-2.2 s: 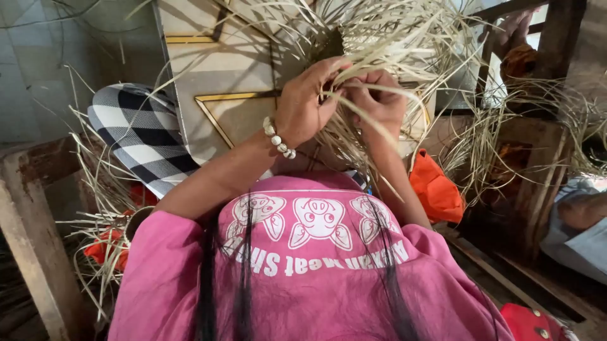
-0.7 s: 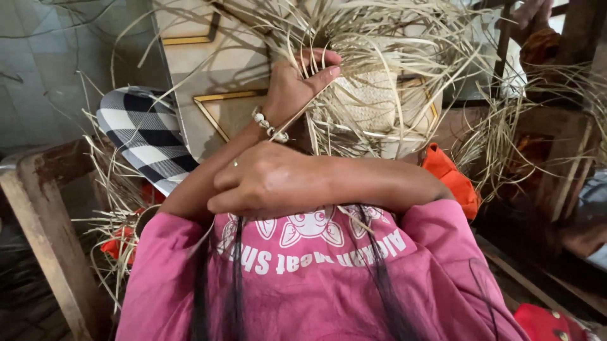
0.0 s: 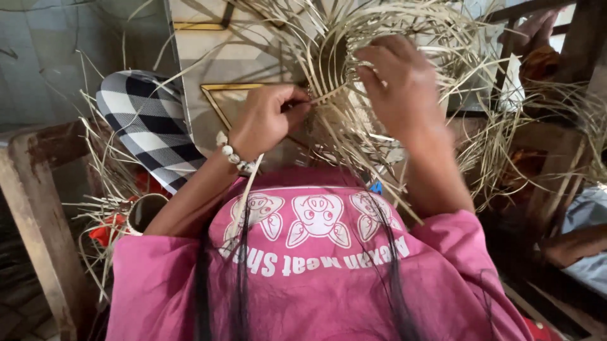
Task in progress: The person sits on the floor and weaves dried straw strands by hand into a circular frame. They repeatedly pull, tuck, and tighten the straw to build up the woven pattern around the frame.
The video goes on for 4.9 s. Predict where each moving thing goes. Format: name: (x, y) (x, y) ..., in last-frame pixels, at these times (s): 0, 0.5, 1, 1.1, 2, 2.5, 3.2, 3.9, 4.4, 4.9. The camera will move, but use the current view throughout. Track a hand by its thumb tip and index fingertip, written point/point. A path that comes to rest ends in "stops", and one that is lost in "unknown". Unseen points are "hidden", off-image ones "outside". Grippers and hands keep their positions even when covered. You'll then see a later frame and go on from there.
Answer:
partly woven straw basket with loose strands: (365, 68) (366, 67) (363, 69) (363, 69) (376, 77) (370, 83) (366, 82) (360, 81) (359, 79) (354, 73)
left hand: (311, 108)/(311, 106) (311, 106)/(308, 114) (321, 109)/(308, 126) (320, 112)/(314, 120) (325, 121)/(299, 134) (320, 119)/(317, 121) (319, 112)/(319, 114) (318, 114)/(326, 107) (320, 113)/(329, 99) (315, 110)/(326, 108)
right hand: (362, 62)/(358, 55) (335, 92)/(355, 58) (343, 86)/(366, 54) (319, 111)/(365, 55) (357, 85)/(340, 74) (347, 65)/(346, 82) (339, 86)/(335, 86) (338, 101)/(329, 96) (338, 98)/(331, 92) (320, 92)/(317, 100)

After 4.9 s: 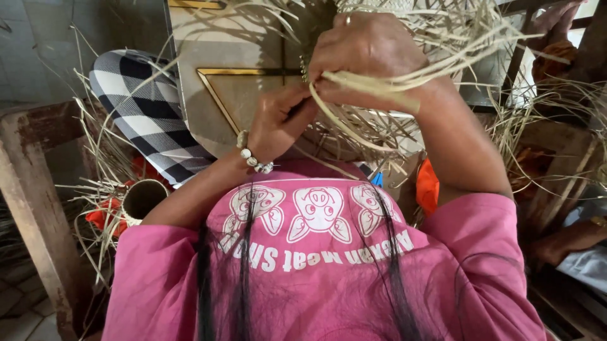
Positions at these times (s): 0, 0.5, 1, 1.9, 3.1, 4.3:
left hand: (315, 99)/(327, 97) (283, 100)/(300, 96) (296, 93)/(311, 92) (316, 90)/(312, 104) (315, 90)/(318, 89) (315, 89)/(322, 83)
right hand: (320, 78)/(317, 88) (321, 86)/(317, 89) (323, 84)/(316, 88) (336, 65)/(333, 63) (331, 108)/(332, 110) (349, 110)/(355, 121)

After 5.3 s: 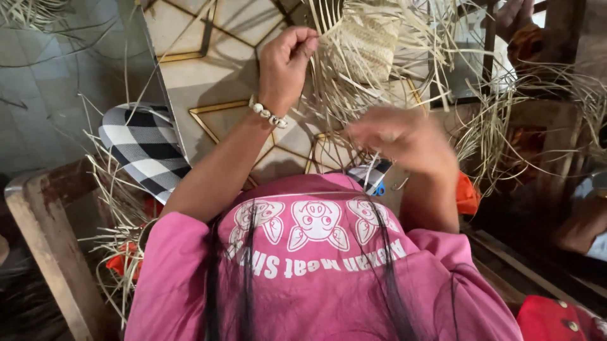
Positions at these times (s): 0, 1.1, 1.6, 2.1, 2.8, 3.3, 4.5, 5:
partly woven straw basket with loose strands: (362, 36) (356, 21) (352, 16) (348, 13) (348, 14) (351, 13) (355, 13) (356, 17)
right hand: (366, 133)/(346, 130) (392, 8)/(388, 8) (350, 7)/(348, 9) (352, 7)/(353, 10) (326, 30)/(330, 14) (347, 27)/(361, 27) (352, 67)/(352, 68) (357, 48)/(359, 27)

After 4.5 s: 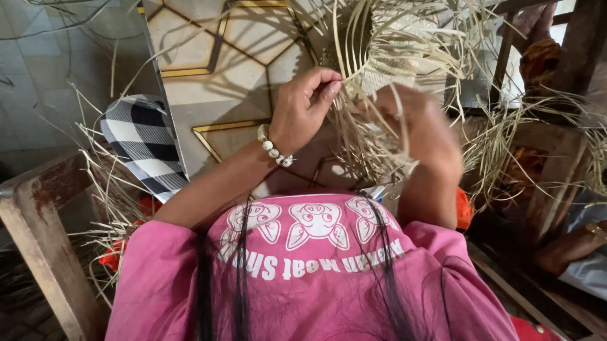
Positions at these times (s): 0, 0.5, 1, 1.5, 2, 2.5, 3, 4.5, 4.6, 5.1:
partly woven straw basket with loose strands: (381, 59) (381, 61) (377, 60) (371, 59) (375, 60) (368, 57) stops
left hand: (339, 83)/(342, 78) (336, 83)/(341, 81) (333, 86)/(338, 83) (333, 85)/(336, 81) (338, 87)/(342, 84) (330, 87)/(332, 76) (334, 89)/(342, 85) (326, 83)/(336, 84) (326, 84)/(336, 82) (339, 94)/(338, 88)
right hand: (370, 110)/(370, 111) (378, 91)/(382, 68) (366, 67)/(368, 63) (363, 69)/(364, 54) (334, 95)/(341, 89) (328, 62)/(331, 67) (339, 77)/(341, 71) (346, 74)/(351, 68) (341, 81)/(341, 83) (324, 71)/(336, 70)

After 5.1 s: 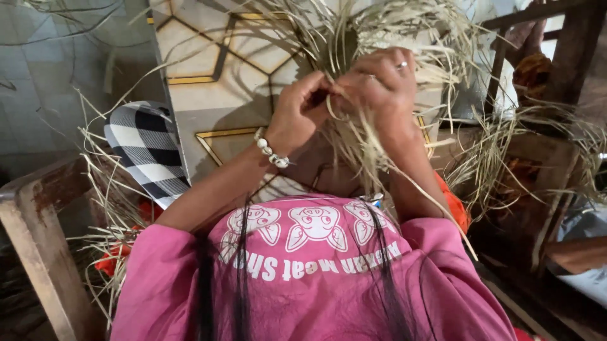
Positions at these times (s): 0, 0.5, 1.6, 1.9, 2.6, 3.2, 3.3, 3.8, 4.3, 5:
left hand: (341, 101)/(341, 96) (348, 103)/(341, 101) (336, 95)/(334, 100) (334, 94)/(336, 95) (350, 114)/(350, 96) (330, 88)/(329, 97) (327, 90)/(328, 99) (335, 92)/(338, 92) (327, 87)/(339, 86) (343, 100)/(344, 104)
right hand: (328, 80)/(340, 78) (343, 102)/(343, 99) (348, 90)/(353, 84) (340, 104)/(350, 102) (336, 89)/(344, 89) (360, 83)/(359, 78) (352, 88)/(356, 78) (338, 106)/(352, 97) (342, 103)/(355, 102) (349, 80)/(354, 96)

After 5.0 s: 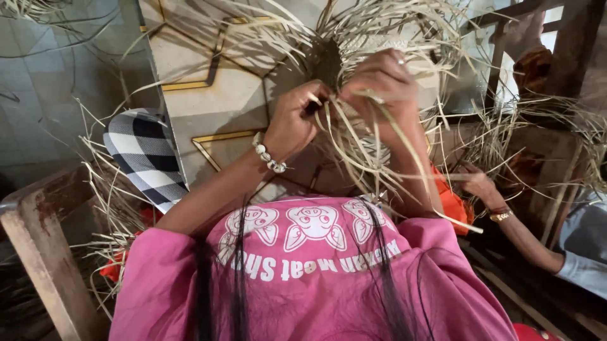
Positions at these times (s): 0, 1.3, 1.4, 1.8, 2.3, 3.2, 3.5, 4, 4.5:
partly woven straw basket with loose strands: (356, 76) (354, 79) (352, 79) (356, 73) (359, 75) (367, 89) (367, 91) (373, 115) (347, 118)
left hand: (335, 100)/(335, 104) (328, 97)/(338, 101) (327, 102)/(338, 103) (330, 100)/(325, 91) (312, 97)/(332, 87) (345, 107)/(345, 104) (342, 94)/(338, 85) (350, 112)/(338, 110) (331, 90)/(318, 93)
right hand: (339, 80)/(345, 96) (332, 85)/(340, 80) (332, 93)/(336, 77) (336, 104)/(341, 97) (348, 107)/(344, 96) (344, 85)/(349, 87) (349, 110)/(350, 104) (324, 188)/(331, 173) (461, 136)/(437, 136)

